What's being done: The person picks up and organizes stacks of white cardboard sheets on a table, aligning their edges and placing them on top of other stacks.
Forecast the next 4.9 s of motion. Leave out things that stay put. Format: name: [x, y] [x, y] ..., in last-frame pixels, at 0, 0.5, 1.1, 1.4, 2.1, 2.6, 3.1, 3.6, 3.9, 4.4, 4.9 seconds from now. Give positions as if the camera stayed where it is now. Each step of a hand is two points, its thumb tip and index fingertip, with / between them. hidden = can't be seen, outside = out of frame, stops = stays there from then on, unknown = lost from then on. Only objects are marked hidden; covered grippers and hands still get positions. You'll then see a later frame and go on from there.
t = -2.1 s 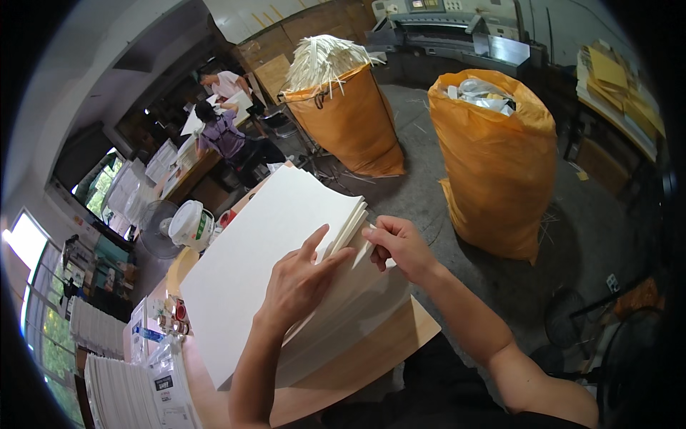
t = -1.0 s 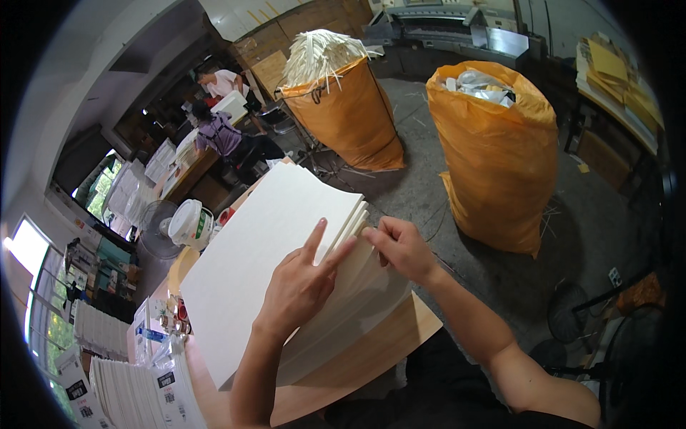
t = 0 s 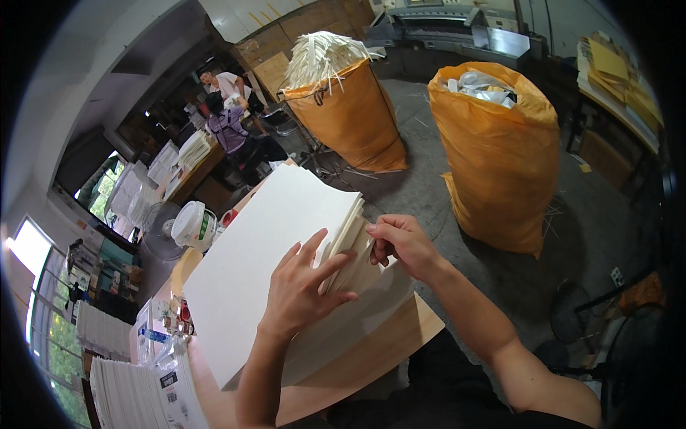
batch of white cardboard sheets: [266, 249] [268, 247] [263, 251] [259, 268] [252, 310] [264, 304] [212, 374] [218, 407] [224, 405] [221, 385] [221, 385]
left hand: [344, 287]/[350, 256] [339, 276]/[346, 251] [347, 291]/[349, 258] [361, 297]/[374, 261] [270, 391]/[261, 388] [264, 384]/[269, 359] outside outside outside/[286, 427] [279, 425]/outside [228, 371]/[222, 358]
right hand: [370, 224]/[379, 243] [369, 236]/[379, 251] [396, 228]/[405, 242] [368, 318]/[360, 294] [373, 285]/[366, 264] [391, 294]/[376, 265] [258, 347]/[255, 327] [258, 376]/[258, 367] [322, 401]/[327, 401] [441, 297]/[441, 302] [409, 226]/[397, 216]

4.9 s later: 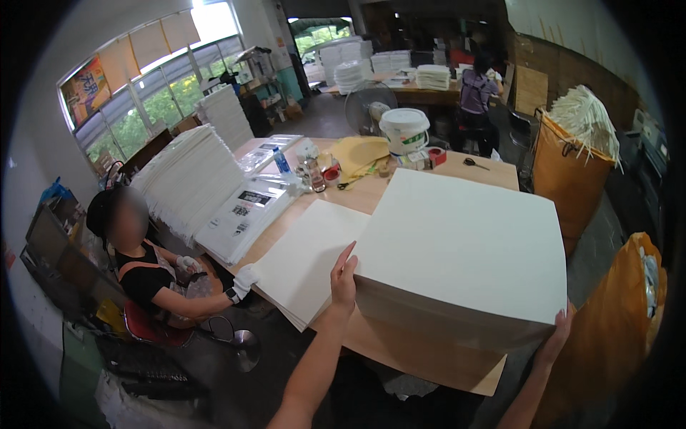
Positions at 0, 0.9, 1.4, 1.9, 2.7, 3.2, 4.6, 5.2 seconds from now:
batch of white cardboard sheets: hidden hidden [481, 243] [492, 240] [505, 242] [507, 240] [511, 241] [505, 242]
left hand: [354, 256]/[356, 241] [330, 262]/[335, 247] [510, 298]/[515, 293] [509, 292]/[513, 290] [511, 289]/[524, 270] [508, 313]/[519, 286] [506, 307]/[528, 284] [510, 304]/[529, 281]
right hand: [568, 312]/[565, 296] [560, 323]/[553, 311] [564, 318]/[555, 326] [581, 275]/[576, 295] [586, 268]/[575, 295] [581, 270]/[574, 289] [518, 323]/[533, 306] [557, 319]/[556, 334]

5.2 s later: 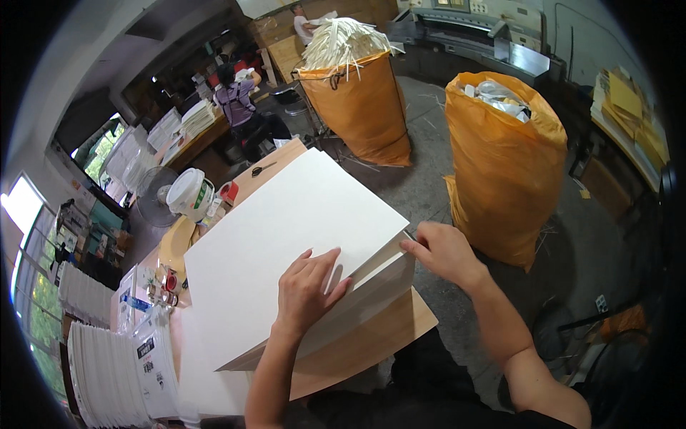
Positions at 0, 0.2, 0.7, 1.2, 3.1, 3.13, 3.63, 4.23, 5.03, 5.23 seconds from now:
batch of white cardboard sheets: [284, 241] [275, 243] [275, 243] [280, 240] [276, 241] [273, 241] [268, 249] [274, 236] [280, 238] [281, 237]
left hand: [343, 278]/[337, 248] [326, 266]/[330, 238] [354, 288]/[344, 253] [328, 269]/[339, 243] [343, 287]/[349, 253] [345, 289]/[354, 254] [358, 270]/[353, 230] [334, 261]/[357, 244] [336, 264]/[360, 242] [343, 272]/[355, 249]
right hand: [406, 242]/[423, 248] [373, 220]/[397, 232] [372, 203]/[386, 221] [376, 208]/[386, 228] [367, 282]/[371, 264] [366, 287]/[364, 266] [395, 261]/[400, 251] [383, 211]/[396, 231] [384, 213]/[393, 234] [387, 208]/[395, 229]

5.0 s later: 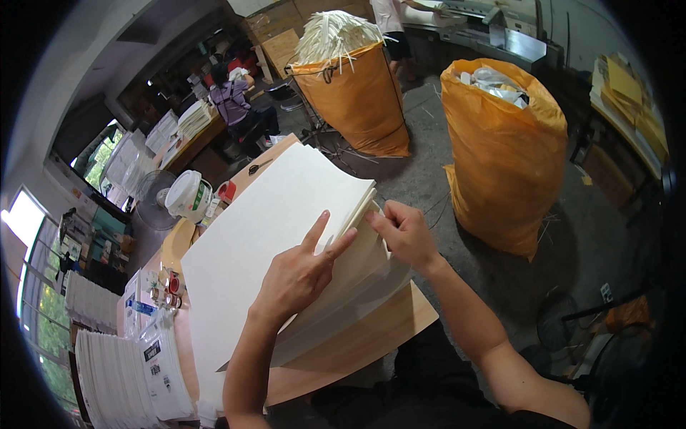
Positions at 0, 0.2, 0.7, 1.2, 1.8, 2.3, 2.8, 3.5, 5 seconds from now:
left hand: [328, 263]/[352, 239] [336, 271]/[347, 247] [336, 267]/[348, 241] [341, 276]/[350, 244] [334, 268]/[351, 244] [342, 283]/[347, 247] [340, 284]/[349, 248] [347, 264]/[337, 218] [333, 263]/[355, 241]
right hand: [375, 208]/[386, 229] [378, 204]/[388, 225] [376, 211]/[386, 230] [389, 199]/[395, 225] [379, 207]/[386, 226] [384, 250]/[392, 243] [376, 273]/[382, 258] [395, 244]/[408, 244] [376, 215]/[388, 234]

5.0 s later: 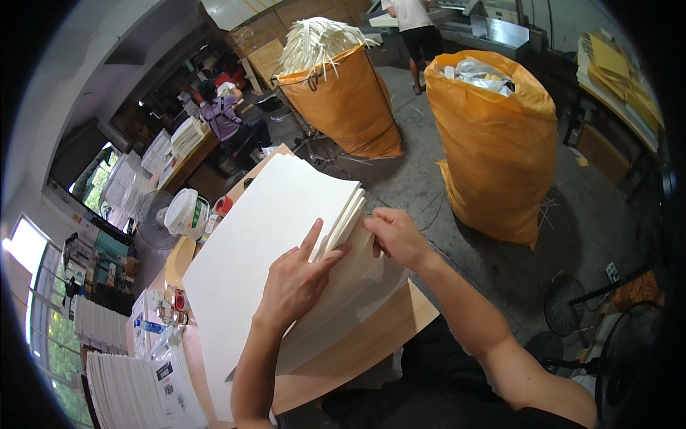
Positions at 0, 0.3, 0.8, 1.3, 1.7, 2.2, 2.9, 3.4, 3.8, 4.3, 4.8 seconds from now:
batch of white cardboard sheets: [268, 245] [266, 246] [264, 246] [266, 246] [266, 245] [265, 252] [245, 292] [254, 313] [209, 371] [207, 398] [240, 379]
left hand: [325, 269]/[345, 247] [343, 284]/[342, 251] [333, 270]/[341, 249] [329, 272]/[341, 247] [340, 283]/[344, 251] [352, 288]/[354, 249] [262, 378]/[254, 371] [266, 374]/[281, 355] [257, 427]/[245, 409] outside [276, 427]/[275, 423]
right hand: [363, 219]/[377, 237] [368, 215]/[379, 232] [366, 214]/[378, 233] [364, 221]/[376, 238] [368, 212]/[375, 229] [356, 310]/[352, 282] [363, 293]/[357, 267] [379, 294]/[363, 265] [322, 321]/[320, 296] [233, 390]/[236, 385] [285, 391]/[290, 387]

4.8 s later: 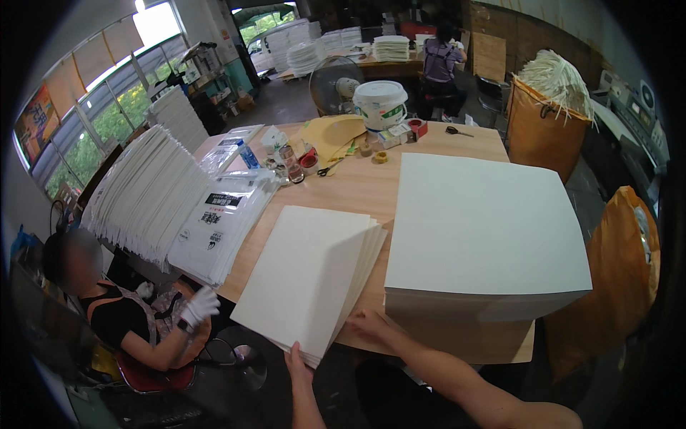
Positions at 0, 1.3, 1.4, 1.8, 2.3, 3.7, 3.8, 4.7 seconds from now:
batch of white cardboard sheets: [305, 273] [446, 307] stops
batch of white cardboard sheets: hidden [536, 218] [539, 219] [538, 219] [544, 218] [544, 219] [543, 219] [503, 219]
left hand: [295, 344]/[292, 337] [544, 274]/[549, 259] [548, 285]/[556, 260] [545, 289]/[548, 260] [550, 284]/[560, 259] stops
right hand: [346, 320]/[349, 321] [588, 251]/[585, 269] [592, 250]/[590, 266] [596, 245]/[592, 264] [594, 243]/[592, 261] [597, 243]/[592, 261] [596, 252]/[591, 267] [585, 285]/[585, 292]

